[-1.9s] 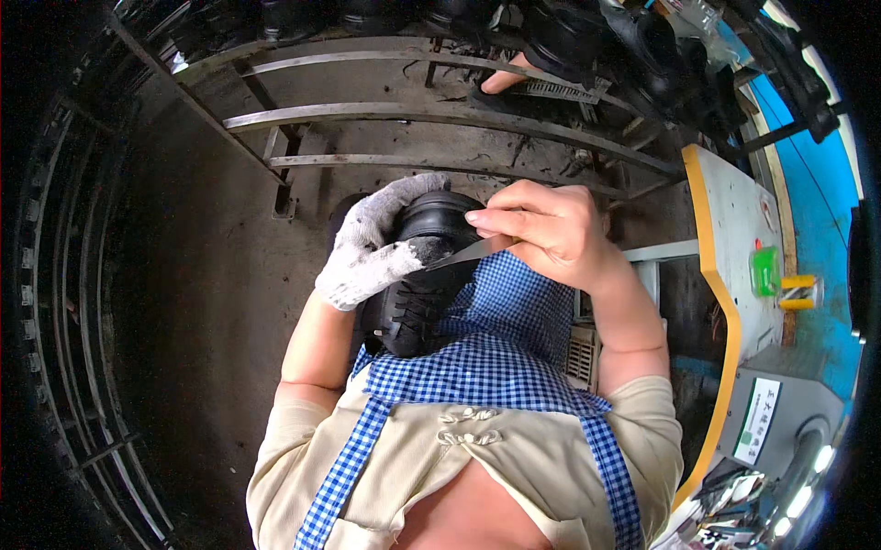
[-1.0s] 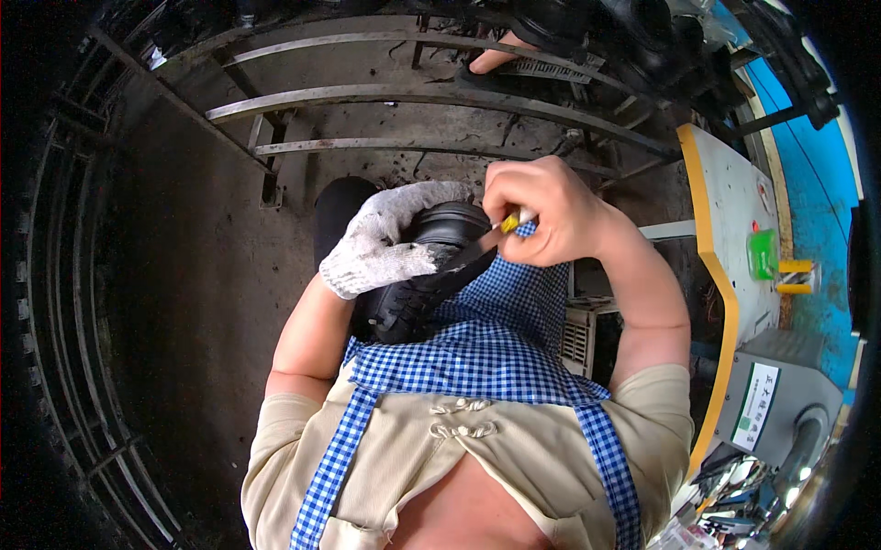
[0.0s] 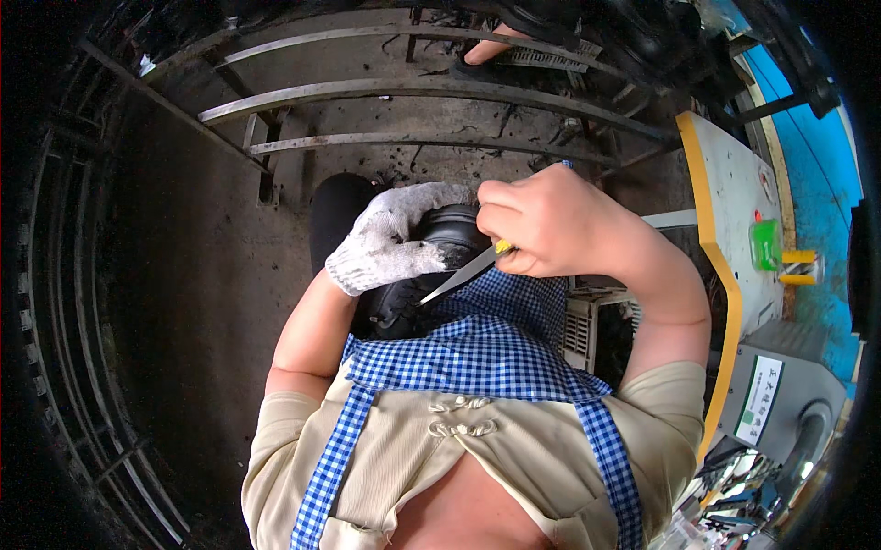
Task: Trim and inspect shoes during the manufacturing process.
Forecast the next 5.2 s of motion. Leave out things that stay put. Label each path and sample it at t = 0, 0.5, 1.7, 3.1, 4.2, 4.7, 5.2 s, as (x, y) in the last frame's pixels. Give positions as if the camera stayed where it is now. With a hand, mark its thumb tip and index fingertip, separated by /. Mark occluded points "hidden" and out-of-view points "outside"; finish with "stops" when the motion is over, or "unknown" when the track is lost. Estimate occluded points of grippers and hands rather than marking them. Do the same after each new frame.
yellow-handled trimming knife: (479, 264) (500, 226) (530, 234) (757, 34) (536, 200) (470, 202) (486, 205)
black leather shoe: (424, 272) (429, 267) (423, 170) hidden hidden hidden hidden
black leather shoe: hidden hidden hidden hidden (469, 168) (421, 179) (432, 185)
left hand: (459, 266)/(467, 200) (460, 263)/(463, 196) (295, 150)/(308, 135) (364, 202)/(379, 182) (402, 180)/(406, 141) (434, 217)/(438, 173) (445, 215)/(450, 177)
right hand: (504, 244)/(509, 230) (507, 233)/(507, 221) (531, 211)/(510, 193) (744, 4)/(761, 18) (503, 204)/(532, 117) (475, 204)/(469, 173) (475, 183)/(484, 176)

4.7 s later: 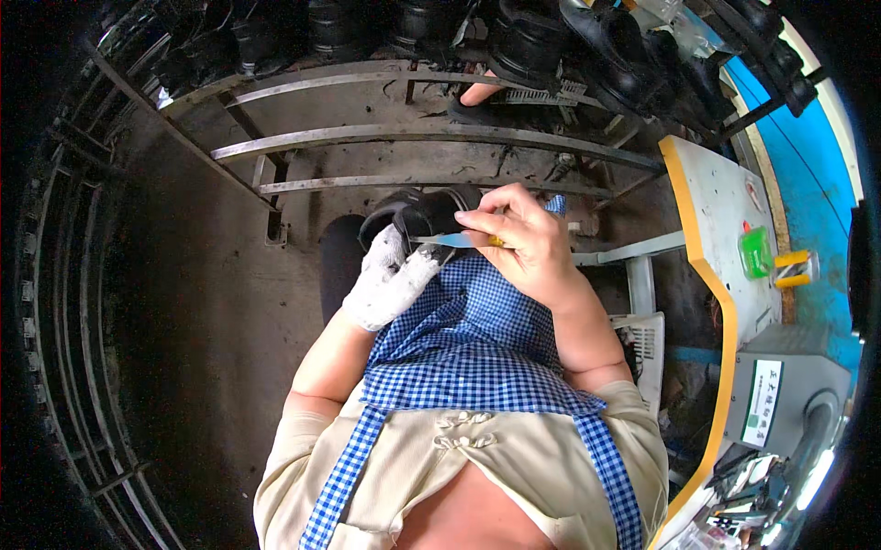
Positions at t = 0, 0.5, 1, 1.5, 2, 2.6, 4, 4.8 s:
yellow-handled trimming knife: (468, 239) (482, 241) (517, 219) hidden hidden (457, 272) (538, 230) hidden
black leather shoe: (424, 220) (433, 225) (407, 190) (412, 191) (396, 233) (411, 290) (421, 208) (418, 244)
left hand: (437, 254)/(439, 214) (446, 251)/(449, 217) (424, 231)/(423, 195) (456, 303)/(458, 267) (338, 195)/(317, 159) (434, 275)/(432, 216) (315, 184)/(309, 163) (322, 233)/(299, 161)
right hand: (472, 240)/(466, 213) (471, 222)/(479, 216) (498, 219)/(486, 212) (484, 243)/(466, 212) (488, 261)/(470, 259) (484, 254)/(467, 244) (507, 252)/(501, 215) (515, 303)/(531, 263)

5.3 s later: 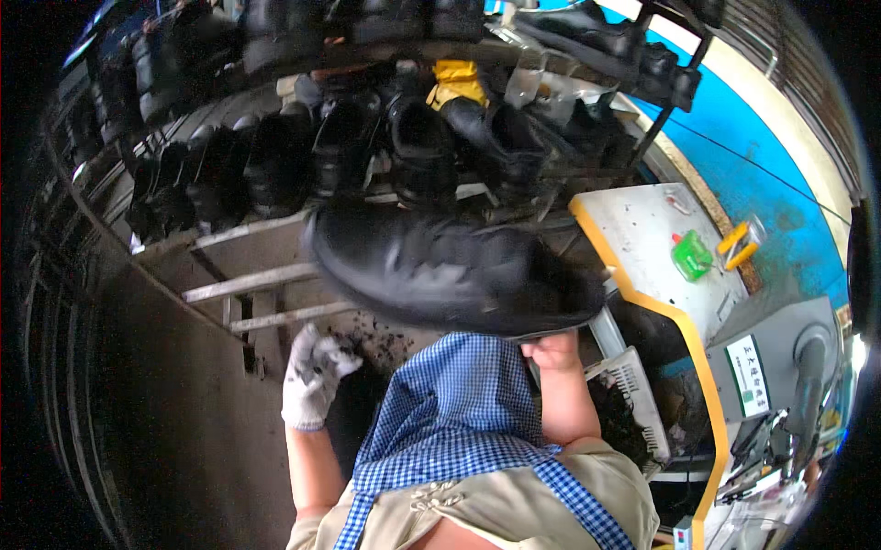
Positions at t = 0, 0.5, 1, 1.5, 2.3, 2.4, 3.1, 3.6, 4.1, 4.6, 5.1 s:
yellow-handled trimming knife: hidden (620, 72) (586, 47) (444, 19) (450, 314) (450, 326) (416, 331) (446, 329) stops
black leather shoe: (452, 272) (562, 29) (547, 22) stops
black leather shoe: (457, 16) (457, 16) (457, 16) outside (412, 334) (397, 342) (378, 346) (382, 345) (370, 322) (369, 342) (356, 389)
left hand: (320, 383)/(313, 327) (363, 384)/(366, 357) (363, 383)/(365, 362) (366, 378)/(368, 363) (359, 361)/(342, 327) (374, 358)/(362, 327) (412, 372)/(406, 342) (402, 377)/(395, 347) (405, 391)/(409, 368) (305, 341)/(266, 313) (357, 366)/(335, 320)
right hand: (540, 340)/(542, 284) (580, 53)/(602, 57) (525, 46)/(571, 38) (425, 32)/outside (463, 339)/(456, 275) (432, 356)/(421, 297) (414, 326)/(417, 322) (421, 354)/(416, 311) (436, 348)/(417, 330) (472, 365)/(434, 350) (423, 327)/(410, 313)

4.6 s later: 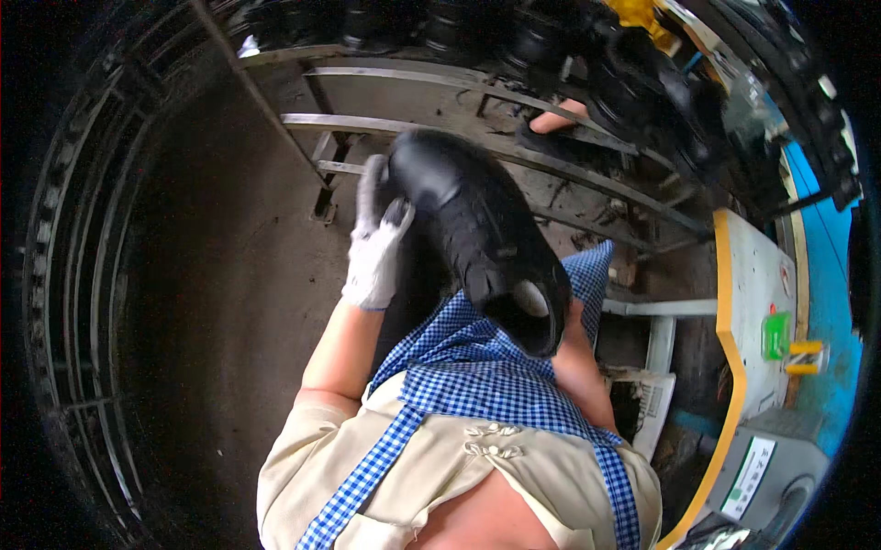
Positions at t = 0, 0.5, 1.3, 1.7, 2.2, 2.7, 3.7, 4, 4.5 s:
yellow-handled trimming knife: (573, 262) (572, 262) (514, 304) (546, 289) (569, 283) (589, 277) hidden hidden (683, 29)
black leather shoe: (479, 236) (456, 282) (471, 311) (444, 264) (436, 248) (495, 226) (633, 191) (791, 61) outside
left hand: (411, 206)/(378, 159) (469, 257)/(459, 196) (507, 305)/(511, 252) (420, 221)/(419, 175) (344, 183)/(388, 166) (380, 183)/(392, 173) (390, 202)/(409, 189) (428, 220)/(437, 210) (420, 241)/(430, 227)
right hand: (557, 309)/(527, 274) (550, 248)/(545, 228) (539, 294)/(541, 285) (538, 289)/(546, 278) (502, 335)/(522, 286) (584, 265)/(556, 255) (681, 312)/(680, 260) (757, 120)/(794, 133) (675, 7)/(736, 11)

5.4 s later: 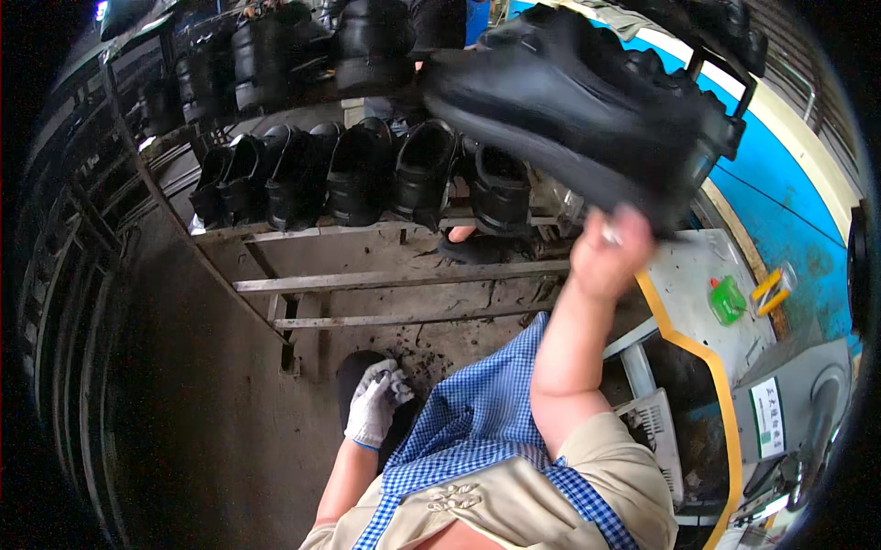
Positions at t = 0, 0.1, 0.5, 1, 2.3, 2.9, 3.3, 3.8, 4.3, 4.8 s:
yellow-handled trimming knife: (500, 270) (497, 289) (485, 355) (464, 346) hidden (492, 337) (459, 398) (465, 393) (468, 357) (498, 257)
black leather shoe: (578, 117) (579, 210) (436, 339) (417, 338) (418, 326) (397, 381) (419, 407) (423, 411) (390, 363) (455, 265)
left hand: (384, 375)/(388, 364) (373, 370)/(376, 356) (415, 354)/(409, 325) (433, 364)/(429, 340) (390, 392)/(370, 364) (402, 365)/(379, 320) (442, 396)/(434, 345) (446, 400)/(444, 355) (361, 335)/(343, 300) (378, 329)/(375, 280)
right hand: (580, 197)/(630, 173) (666, 309)/(664, 234) (459, 373)/(465, 302) (460, 353)/(454, 334) (504, 348)/(468, 340) (469, 354)/(463, 350) (475, 375)/(473, 367) (473, 380)/(473, 367) (473, 396)/(465, 344) (536, 360)/(516, 310)

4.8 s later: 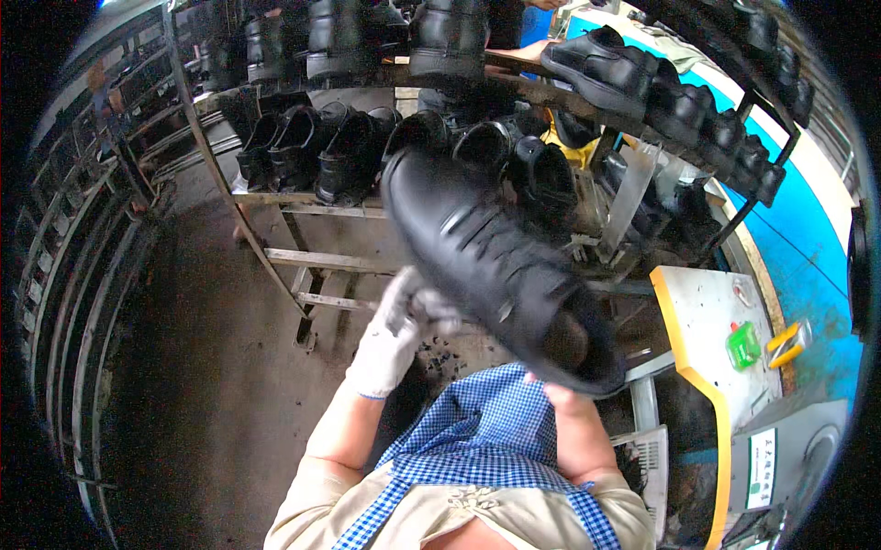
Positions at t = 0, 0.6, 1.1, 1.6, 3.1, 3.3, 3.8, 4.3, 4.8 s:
yellow-handled trimming knife: (538, 268) (601, 104) (476, 46) hidden (494, 375) (514, 381) (540, 349) (560, 323) (546, 329)
black leather shoe: (498, 268) (562, 56) (559, 57) (559, 57) hidden hidden hidden hidden hidden
black leather shoe: (449, 41) (449, 41) (457, 36) (417, 322) (444, 406) (434, 393) (409, 355) (471, 316) (478, 325)
left hand: (415, 317)/(416, 270) (428, 371)/(434, 351) (420, 367)/(425, 349) (357, 312)/(386, 294) (463, 397)/(470, 350) (437, 371)/(434, 323) (324, 301)/(355, 287) (371, 324)/(395, 328) (408, 348)/(428, 348)
right hand: (559, 373)/(548, 322) (564, 85)/(581, 78) (444, 52)/(480, 6) (474, 424)/(477, 407) (498, 376)/(497, 366) (498, 384)/(501, 378) (466, 422)/(481, 363) (526, 340)/(528, 322) (499, 356)/(529, 300)

